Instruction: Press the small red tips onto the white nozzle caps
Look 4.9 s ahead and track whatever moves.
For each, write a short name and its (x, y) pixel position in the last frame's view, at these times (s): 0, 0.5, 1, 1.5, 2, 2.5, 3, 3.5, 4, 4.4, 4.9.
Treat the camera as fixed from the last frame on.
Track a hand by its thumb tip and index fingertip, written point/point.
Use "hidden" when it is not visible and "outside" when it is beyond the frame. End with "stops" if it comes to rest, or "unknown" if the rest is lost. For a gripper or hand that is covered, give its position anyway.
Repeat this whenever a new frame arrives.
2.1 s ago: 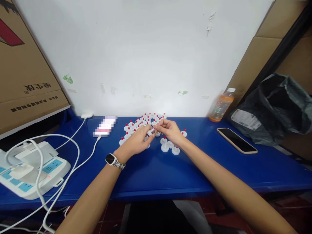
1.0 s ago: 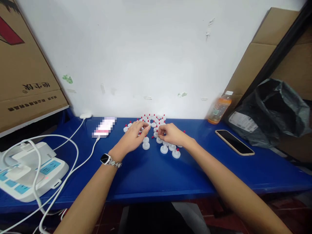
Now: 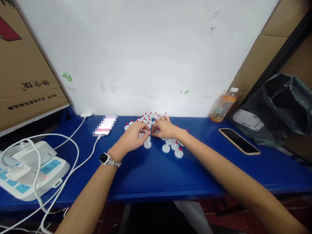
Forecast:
white nozzle cap: (147, 144) (148, 135) (144, 129) (147, 130) (150, 134) (150, 134) hidden hidden hidden hidden hidden
white nozzle cap: (166, 148) (166, 148) (166, 148) (166, 148) (166, 148) (166, 148) (166, 148) (149, 129) stops
small red tip: hidden hidden hidden (158, 122) (154, 128) hidden hidden hidden hidden hidden hidden
left hand: (151, 133)/(150, 134) (150, 131)/(148, 133) (152, 130)/(148, 129) (152, 134)/(152, 128) (154, 137)/(151, 134) (157, 137)/(153, 126) (168, 148)/(167, 144) (150, 125)/(150, 126) (149, 124)/(154, 126) (152, 132)/(153, 128) (154, 132)/(153, 133)
right hand: (152, 135)/(154, 134) (155, 134)/(155, 133) (154, 135)/(155, 135) (159, 122)/(160, 123) (154, 127)/(158, 130) (152, 129)/(159, 130) (162, 126)/(161, 128) (159, 123)/(159, 124) (157, 126)/(159, 126) (158, 125)/(157, 126) (158, 126)/(159, 123)

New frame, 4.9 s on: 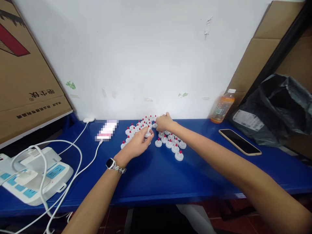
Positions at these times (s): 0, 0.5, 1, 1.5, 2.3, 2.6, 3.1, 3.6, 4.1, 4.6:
white nozzle cap: (148, 133) (149, 135) (151, 139) (151, 138) (153, 135) (154, 137) (153, 136) hidden hidden hidden
bunch of red-tipped white caps: (149, 125) (149, 125) (149, 125) (149, 125) (149, 125) (149, 125) (149, 125) (155, 132) (154, 128) (154, 125)
left hand: (154, 135)/(153, 136) (153, 138)/(152, 136) (155, 144)/(151, 140) (156, 140)/(152, 138) (150, 137)/(149, 135) (150, 138)/(149, 137) (145, 148)/(139, 135) (156, 147)/(147, 128) (156, 140)/(146, 124) (157, 136)/(148, 120)
right hand: (158, 129)/(159, 126) (155, 126)/(156, 126) (156, 134)/(158, 134) (153, 133)/(156, 136) (156, 132)/(155, 132) (156, 134)/(154, 137) (164, 141)/(164, 134) (155, 143)/(157, 129) (153, 134)/(156, 124) (156, 131)/(159, 119)

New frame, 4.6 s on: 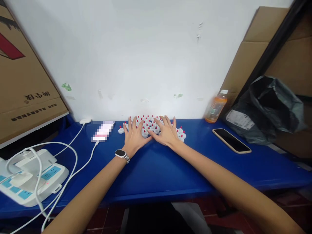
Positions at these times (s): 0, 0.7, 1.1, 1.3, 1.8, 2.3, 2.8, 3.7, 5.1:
left hand: (153, 136)/(144, 121) (159, 132)/(156, 121) (158, 133)/(155, 120) (148, 139)/(147, 126) (148, 132)/(149, 121) (140, 134)/(139, 133) (145, 135)/(144, 136) (153, 133)/(154, 139) (144, 130)/(146, 130)
right hand: (151, 131)/(154, 119) (156, 128)/(160, 120) (156, 128)/(159, 117) (149, 137)/(151, 123) (149, 132)/(149, 123) (151, 137)/(151, 134) (147, 141)/(147, 135) (155, 132)/(156, 137) (158, 139)/(158, 137)

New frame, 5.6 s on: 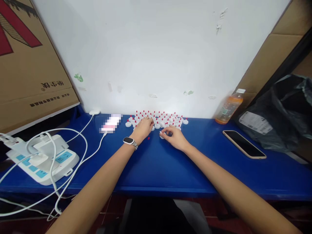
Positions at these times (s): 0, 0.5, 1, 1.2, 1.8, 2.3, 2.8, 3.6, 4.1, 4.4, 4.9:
white nozzle cap: hidden (159, 127) (162, 126) (162, 129) (154, 143) stops
white nozzle cap: hidden hidden hidden hidden hidden hidden hidden (154, 122) (153, 126) (153, 129) (151, 133)
left hand: (153, 124)/(154, 125) (157, 122)/(155, 125) (151, 115)/(148, 126) (154, 124)/(152, 129) (149, 136)/(146, 137) (151, 133)/(152, 133) (153, 124)/(152, 123) (151, 117)/(150, 127) (148, 115)/(147, 128) (154, 123)/(152, 129) (148, 121)/(146, 125)
right hand: (160, 134)/(160, 134) (158, 129)/(158, 126) (161, 129)/(162, 125) (161, 131)/(162, 121) (155, 143)/(154, 143) (162, 128)/(161, 126) (158, 122)/(157, 122) (153, 123)/(151, 121) (151, 123)/(150, 121) (153, 126)/(153, 126) (148, 132)/(148, 131)

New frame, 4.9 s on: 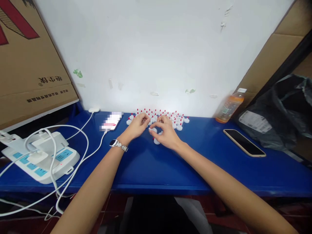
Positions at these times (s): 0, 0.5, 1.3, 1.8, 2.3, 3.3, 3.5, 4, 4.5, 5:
white nozzle cap: (154, 131) (150, 141) stops
white nozzle cap: hidden hidden hidden (156, 122) (158, 120) (146, 135) stops
left hand: (150, 119)/(148, 123) (153, 127)/(155, 126) (144, 121)/(144, 122) (154, 120)/(151, 124) (155, 115)/(156, 123) (151, 129)/(152, 127) (152, 129)/(153, 127) (141, 121)/(142, 121) (154, 121)/(151, 126) (155, 115)/(154, 124)
right hand: (150, 130)/(150, 129) (155, 126)/(153, 124) (149, 121)/(150, 120) (154, 124)/(152, 122) (157, 121)/(153, 118) (156, 118)/(155, 124) (160, 117)/(159, 123) (144, 125)/(145, 124) (154, 125)/(153, 124) (160, 121)/(155, 119)

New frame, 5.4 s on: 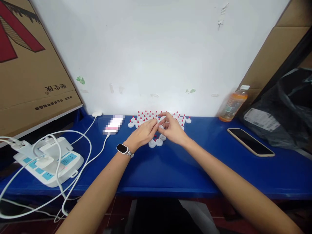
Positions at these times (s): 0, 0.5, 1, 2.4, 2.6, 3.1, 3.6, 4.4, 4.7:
white nozzle cap: hidden hidden hidden (159, 127) (159, 125) (149, 132) stops
left hand: (158, 125)/(156, 130) (150, 113)/(151, 124) (150, 122)/(153, 127) (157, 121)/(154, 128) (153, 117)/(150, 126) (153, 121)/(152, 123) (154, 124)/(155, 130) (149, 124)/(148, 129) (149, 126)/(149, 130)
right hand: (159, 129)/(158, 117) (163, 123)/(158, 116) (160, 123)/(159, 124) (156, 126)/(155, 129) (157, 128)/(157, 127) (153, 126)/(156, 126) (157, 123)/(159, 122) (159, 129)/(154, 128) (158, 121)/(156, 119)

